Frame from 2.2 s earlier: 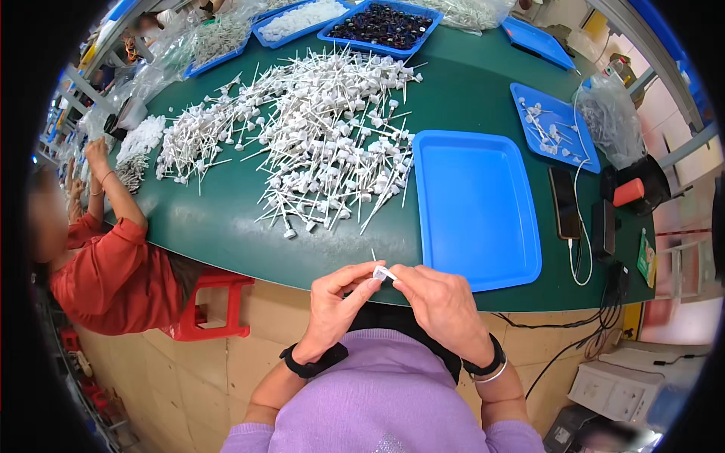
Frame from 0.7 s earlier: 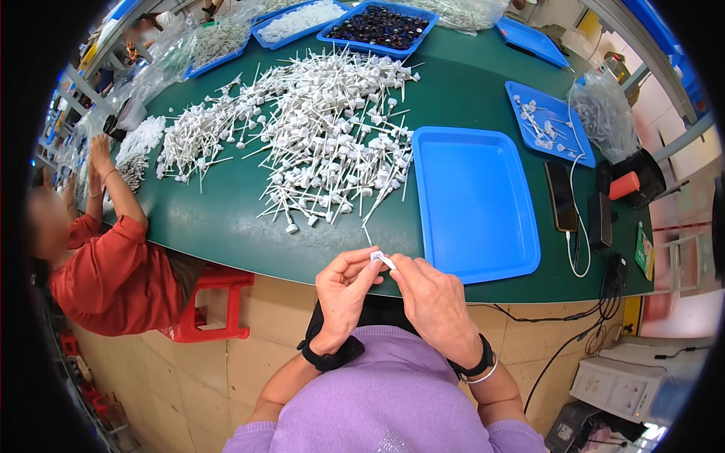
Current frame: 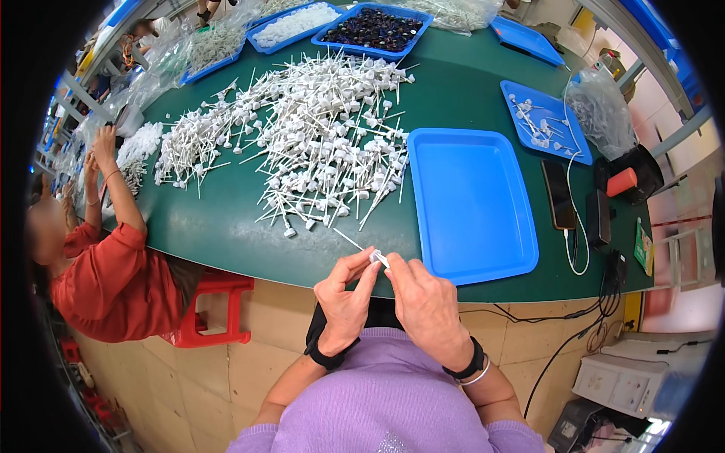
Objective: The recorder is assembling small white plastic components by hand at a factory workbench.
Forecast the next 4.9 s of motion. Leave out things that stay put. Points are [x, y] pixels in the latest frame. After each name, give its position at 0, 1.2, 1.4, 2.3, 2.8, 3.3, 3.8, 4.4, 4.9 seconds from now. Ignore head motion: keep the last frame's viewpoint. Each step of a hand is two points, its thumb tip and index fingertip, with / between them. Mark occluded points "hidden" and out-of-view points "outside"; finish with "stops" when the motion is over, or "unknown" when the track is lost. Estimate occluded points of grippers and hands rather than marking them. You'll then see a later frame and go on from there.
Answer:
white-tipped tweezers: [386, 264] [388, 265] [389, 266] [385, 263] [415, 263] [380, 257] stops
left hand: [374, 265]/[369, 249] [373, 265]/[375, 247] [373, 264]/[375, 247] [369, 262]/[372, 248] [366, 251]/[371, 239] stops
right hand: [390, 274]/[393, 263] [394, 274]/[388, 258] [392, 271]/[385, 258] [390, 269]/[387, 261] [418, 271]/[418, 260] [387, 268]/[383, 253] stops

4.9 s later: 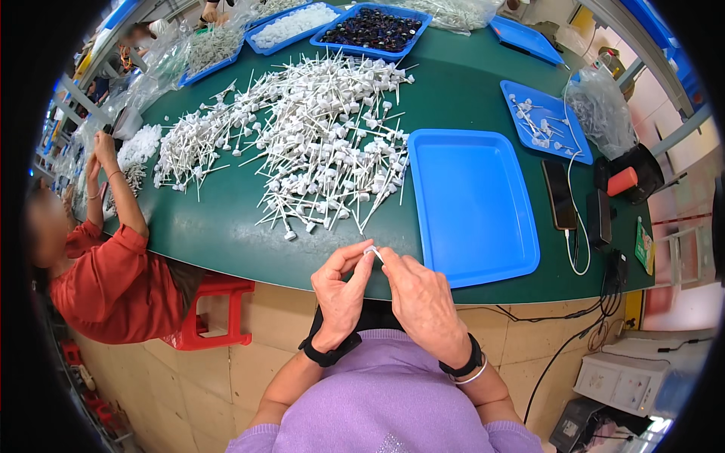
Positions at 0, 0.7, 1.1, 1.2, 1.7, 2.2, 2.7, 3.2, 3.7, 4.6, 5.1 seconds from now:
white-tipped tweezers: [381, 257] [394, 258] [465, 256] [462, 262] [479, 252] [469, 260] [470, 261] [376, 263] stops
white plastic stemmed component: [368, 247] [365, 249] [365, 252] [368, 254] [430, 239] [511, 238] stops
white plastic stemmed component: [309, 226] [309, 226] [309, 226] [309, 226] [309, 226] [309, 226] [315, 220] [365, 254] stops
left hand: [368, 257]/[367, 240] [365, 253]/[369, 241] [365, 256]/[371, 245] [367, 257]/[373, 247] [430, 246]/[437, 230] [294, 239]/[302, 227] [304, 226]/[309, 217] [362, 262]/[358, 246] [365, 272]/[365, 252] stops
right hand: [388, 271]/[385, 255] [405, 275]/[402, 254] [471, 265]/[471, 248] [466, 271]/[467, 255] [476, 263]/[474, 246] [474, 267]/[471, 254] [466, 269]/[461, 254] [382, 275]/[377, 251] [390, 277]/[378, 256] [384, 278]/[380, 259] [382, 274]/[379, 263]

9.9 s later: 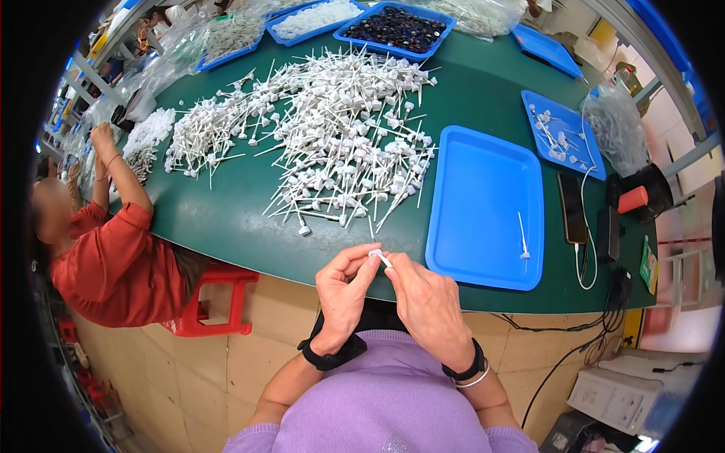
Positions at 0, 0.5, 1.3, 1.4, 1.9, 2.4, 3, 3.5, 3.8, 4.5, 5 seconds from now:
white-tipped tweezers: [387, 263] [381, 262] [386, 261] [386, 262] [396, 266] [511, 260] [407, 283] [393, 266] stops
white plastic stemmed component: [374, 250] [371, 250] [378, 253] [378, 254] [382, 259] [488, 242] stops
white plastic stemmed component: [304, 228] [304, 228] [304, 228] [304, 228] [304, 228] [304, 228] [315, 237] [383, 262] stops
left hand: [375, 259]/[375, 243] [372, 264]/[373, 249] [377, 263]/[378, 245] [377, 263]/[378, 245] [381, 268]/[384, 252] [417, 248]/[424, 224] [306, 241]/[312, 233] [379, 274]/[379, 251] [373, 272]/[376, 255] [380, 276]/[380, 256] [381, 275]/[381, 255]
right hand: [392, 273]/[392, 261] [390, 273]/[392, 269] [391, 270]/[396, 268] [392, 271]/[397, 269] [407, 275]/[412, 271] [496, 269]/[490, 263] [412, 289]/[407, 284] [401, 279]/[395, 257] [409, 285]/[390, 257] [409, 293]/[396, 261] [410, 290]/[397, 261]

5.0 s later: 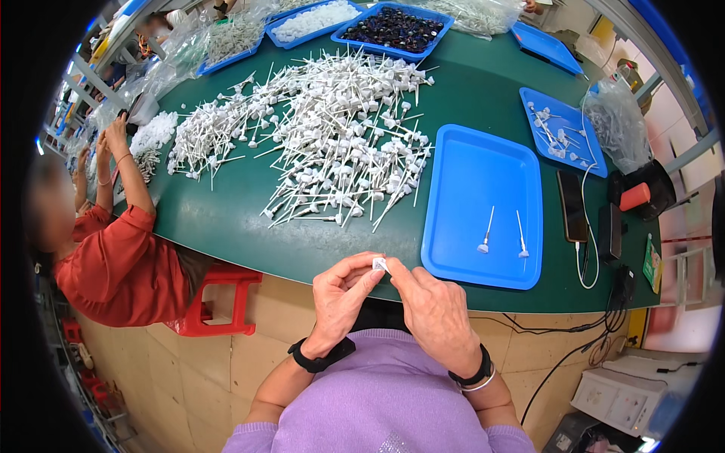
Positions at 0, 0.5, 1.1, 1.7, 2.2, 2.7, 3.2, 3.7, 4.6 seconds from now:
white plastic stemmed component: [378, 264] [376, 259] [377, 256] [374, 254] [374, 255] [375, 256] [375, 255] [374, 254] [371, 250]
right hand: [406, 289]/[392, 259] [395, 277]/[391, 265] [391, 269]/[383, 269] [394, 274]/[396, 263] [397, 276]/[396, 263] [397, 277]/[396, 263] [396, 277]/[395, 264] [392, 270]/[381, 268] [398, 275]/[398, 265]

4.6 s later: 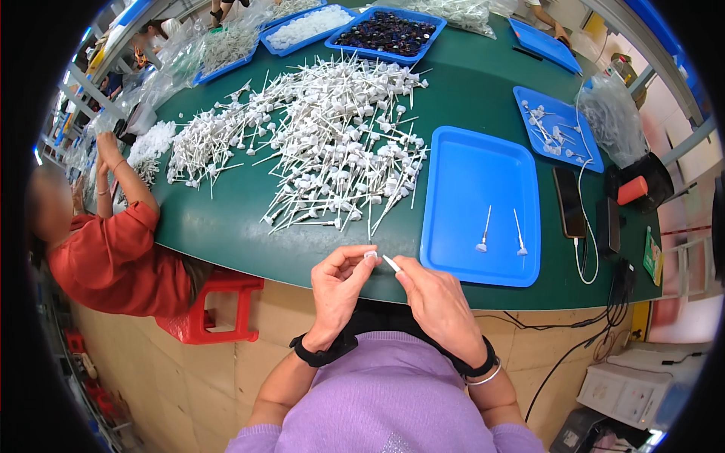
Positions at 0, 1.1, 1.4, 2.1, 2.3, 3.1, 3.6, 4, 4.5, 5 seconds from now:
white-tipped tweezers: [393, 265] [383, 260] [380, 260] [391, 260] [386, 260] [378, 261] [407, 260] [473, 250] [472, 247] [442, 257]
white plastic stemmed component: [370, 253] [372, 251] [371, 252] [372, 251] [373, 253] [374, 254] [379, 257] [458, 241] stops
left hand: [370, 259]/[372, 246] [373, 260]/[372, 245] [372, 259]/[372, 246] [372, 261]/[375, 243] [372, 262]/[376, 244] [370, 263]/[372, 249] [375, 264]/[380, 253] [427, 246]/[425, 219] [286, 193]/[283, 192] [340, 249]/[335, 242]
right hand: [398, 276]/[397, 267] [398, 281]/[391, 257] [395, 280]/[389, 260] [403, 276]/[400, 261] [402, 278]/[396, 259] [400, 287]/[390, 262] [414, 273]/[414, 257] [472, 258]/[470, 237] [469, 259]/[470, 241] [438, 271]/[435, 254]

